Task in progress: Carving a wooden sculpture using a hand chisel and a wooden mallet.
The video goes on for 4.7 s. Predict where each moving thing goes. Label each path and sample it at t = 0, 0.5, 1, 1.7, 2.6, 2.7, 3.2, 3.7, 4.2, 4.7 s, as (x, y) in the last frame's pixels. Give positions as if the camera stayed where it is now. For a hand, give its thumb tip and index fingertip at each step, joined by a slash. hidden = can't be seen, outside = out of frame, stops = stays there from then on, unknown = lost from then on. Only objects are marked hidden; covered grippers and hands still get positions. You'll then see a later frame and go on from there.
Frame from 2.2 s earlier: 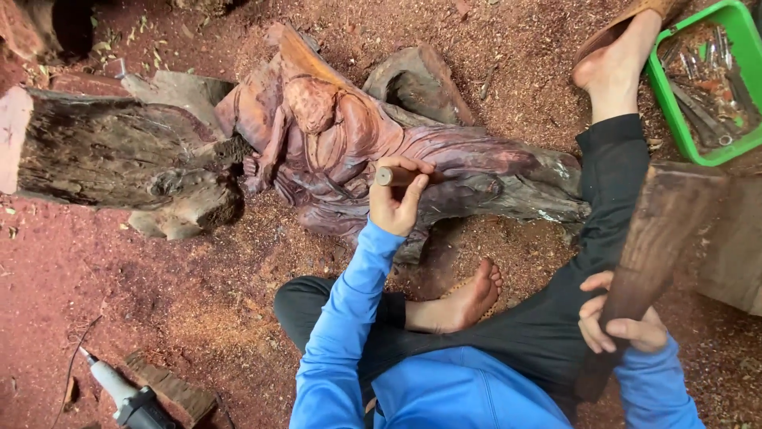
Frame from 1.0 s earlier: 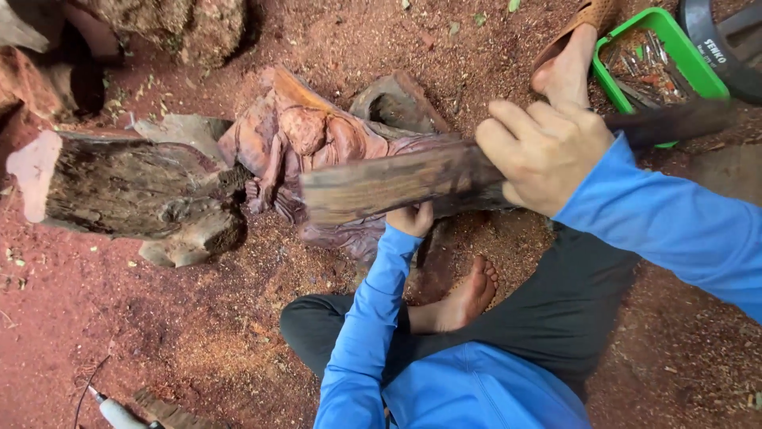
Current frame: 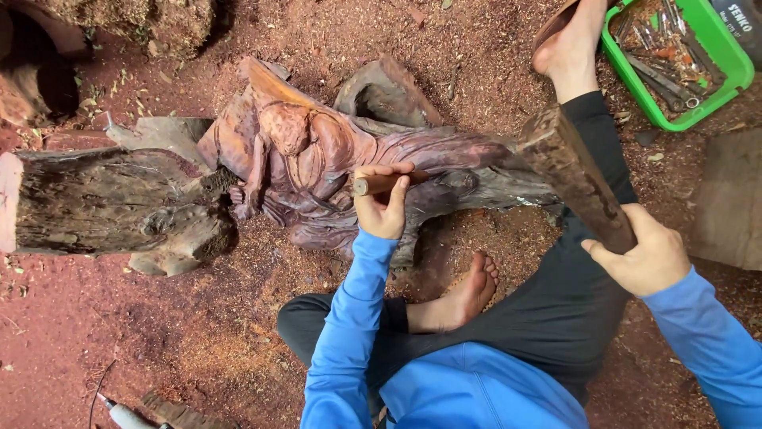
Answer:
wooden-handled chisel: (393, 181) (436, 172) (415, 222) (467, 237) (445, 253) (448, 255) (494, 238) (470, 231) (448, 224) (489, 225)
long wooden mallet: (586, 191) (538, 148) (540, 145) (627, 241) (548, 281) (541, 313) (653, 266) (578, 221) (572, 255) (582, 275)
left hand: (406, 180)/(388, 173) (454, 165)/(445, 155) (433, 213)/(426, 223) (521, 246)/(498, 252) (476, 266)/(466, 274) (476, 267)/(468, 275) (532, 250)/(525, 252) (495, 233)/(480, 224) (489, 244)/(488, 241) (523, 235)/(512, 232)
right hand: (593, 248)/(614, 217) (580, 158)/(585, 134) (591, 189)/(605, 149) (591, 301)/(599, 283) (599, 276)/(590, 256) (593, 281)/(589, 271) (624, 306)/(637, 282) (620, 271)/(636, 249) (605, 268)/(610, 257) (611, 288)/(623, 273)

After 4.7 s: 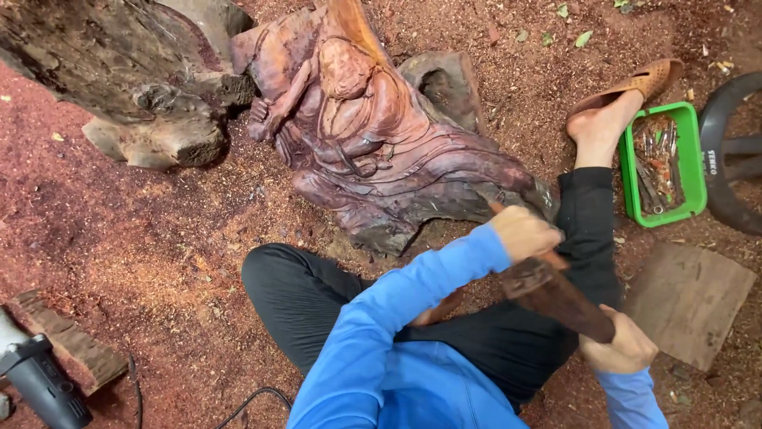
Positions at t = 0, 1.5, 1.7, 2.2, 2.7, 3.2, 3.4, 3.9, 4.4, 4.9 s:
wooden-handled chisel: (522, 231) (491, 236) (474, 229) (475, 233) (447, 284) (247, 251) (246, 257) (269, 245) (507, 276) (551, 217)
long wooden mallet: (564, 304) (533, 342) (536, 357) (522, 330) (601, 277) (609, 292) (609, 288) (610, 279) (602, 280) (595, 285)
left hand: (553, 249)/(541, 245) (520, 262)/(515, 255) (503, 246)/(493, 249) (495, 256)/(487, 257) (478, 306)/(477, 262) (258, 250)/(246, 251) (256, 250)/(244, 253) (274, 238)/(264, 243) (525, 291)/(535, 273) (584, 250)/(592, 227)
right hand: (586, 321)/(602, 311) (553, 346)/(563, 334) (545, 328)/(563, 324) (559, 322)/(568, 313) (573, 315)/(579, 314) (606, 312)/(579, 311) (611, 308)/(579, 307) (616, 306)/(579, 306) (609, 303)/(575, 300) (597, 305)/(574, 291)

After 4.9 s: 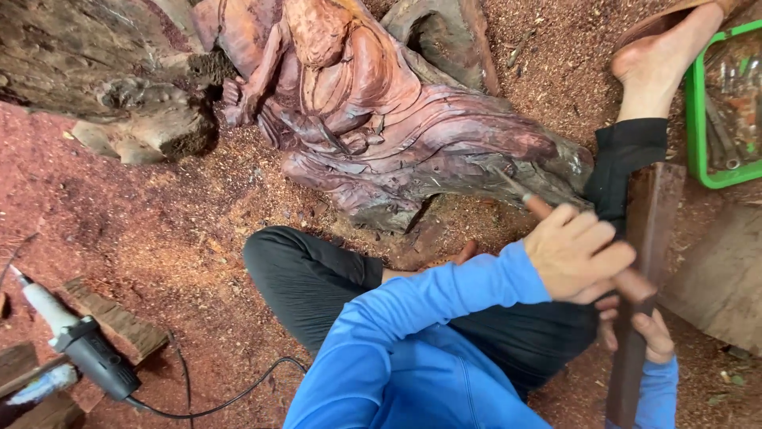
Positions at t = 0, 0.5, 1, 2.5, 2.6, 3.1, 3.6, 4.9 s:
wooden-handled chisel: (569, 234) (371, 127) (414, 115) hidden hidden hidden hidden hidden
long wooden mallet: (641, 292) (638, 288) (631, 289) (618, 186) (650, 176) (597, 253) (706, 251) (643, 254)
left hand: (610, 276)/(620, 252) (365, 94)/(363, 106) (416, 82)/(414, 100) (433, 172)/(435, 176) (432, 174)/(433, 178) (384, 189)/(383, 196) (415, 179)/(411, 191) (443, 177)/(438, 193)
right hand: (640, 317)/(613, 297) (639, 311)/(607, 306) (634, 312)/(601, 305) (674, 156)/(715, 149) (692, 152)/(725, 134) (615, 218)/(625, 219) (668, 206)/(678, 223) (697, 254)/(721, 232)

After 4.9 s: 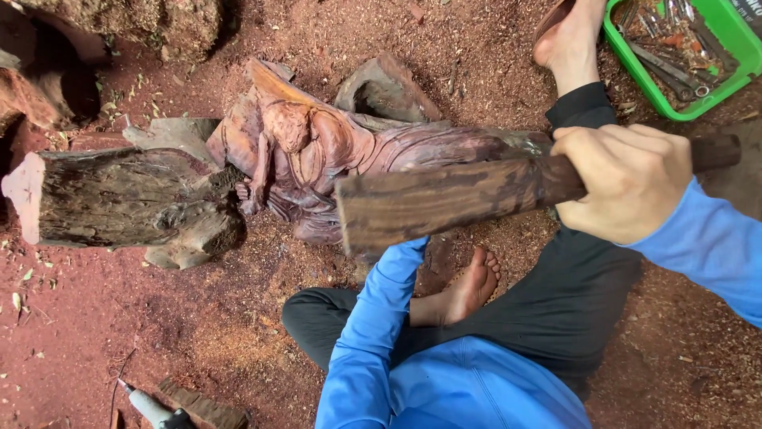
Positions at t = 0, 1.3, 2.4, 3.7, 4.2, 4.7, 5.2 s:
wooden-handled chisel: hidden hidden (510, 215) (477, 190) (503, 180) (513, 167) (494, 178)
long wooden mallet: (530, 186) (535, 187) (641, 156) (582, 173) (612, 178) (641, 207) (576, 187)
left hand: (388, 192)/(390, 206) (406, 201)/(403, 210) (535, 227)/(525, 208) (501, 170)/(492, 174) (527, 163)/(515, 161) (535, 166)/(524, 156) (513, 184)/(507, 170)
right hand: (570, 170)/(564, 146) (575, 171)/(573, 156) (616, 224)/(622, 197) (586, 237)/(590, 215) (601, 225)/(604, 201) (625, 198)/(621, 188) (568, 221)/(571, 216)

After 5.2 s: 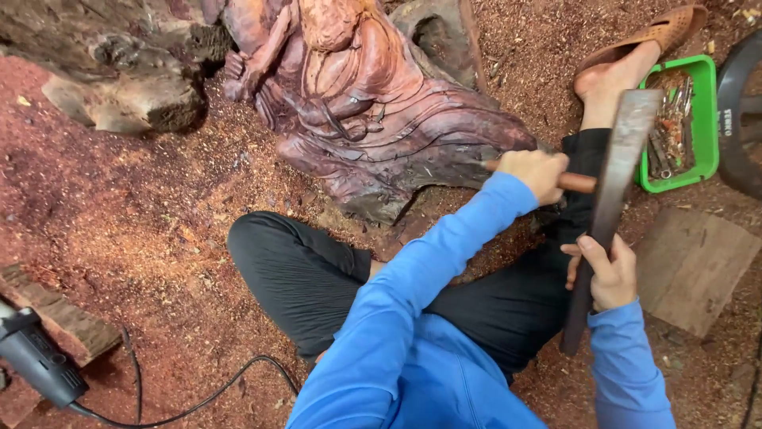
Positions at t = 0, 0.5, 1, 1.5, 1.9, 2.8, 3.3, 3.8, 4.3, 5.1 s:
wooden-handled chisel: (533, 174) (536, 207) (534, 178) (528, 187) (497, 162) (415, 304) (514, 273) (578, 223) (503, 257) (468, 234)
long wooden mallet: (607, 214) (666, 253) (651, 237) (646, 231) (581, 222) (622, 187) (630, 221) (651, 220) (653, 226) (603, 187)
left hand: (549, 188)/(550, 173) (560, 227)/(563, 210) (557, 185)/(555, 171) (553, 198)/(550, 178) (521, 173)/(517, 158) (438, 299)/(441, 280) (552, 280)/(539, 273) (631, 231)/(605, 228) (543, 272)/(534, 265) (489, 257)/(491, 248)
right hand: (586, 242)/(584, 238) (627, 294)/(620, 278) (607, 266)/(601, 254) (612, 275)/(602, 261) (567, 259)/(567, 253) (553, 292)/(555, 273) (582, 293)/(584, 277) (592, 288)/(594, 274) (601, 284)/(599, 276) (571, 265)/(573, 253)

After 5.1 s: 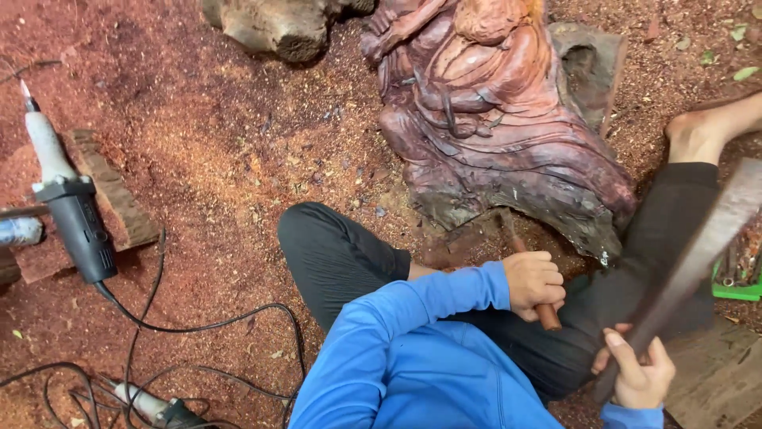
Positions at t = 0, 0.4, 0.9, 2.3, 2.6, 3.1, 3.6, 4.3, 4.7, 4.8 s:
wooden-handled chisel: (530, 272) (515, 272) (300, 194) (409, 140) (401, 141) (397, 165) (405, 180) (408, 179) (419, 188) (429, 189)
long wooden mallet: (679, 280) (663, 286) (699, 330) (518, 244) (508, 236) (479, 242) (464, 246) (479, 255) stops
left hand: (541, 301)/(550, 294) (525, 294)/(532, 286) (315, 202)/(304, 179) (410, 143)/(398, 134) (404, 144)/(392, 135) (416, 162)/(401, 154) (417, 174)/(409, 167) (424, 173)/(413, 170) (435, 187)/(428, 181) (442, 195)/(444, 191)
right hand: (613, 340)/(618, 328) (597, 341)/(600, 331) (604, 360)/(596, 315) (476, 281)/(474, 254) (476, 277)/(473, 255) (478, 273)/(470, 256) (482, 272)/(469, 246) (487, 264)/(482, 247) (643, 295)/(597, 278) (631, 332)/(586, 311)

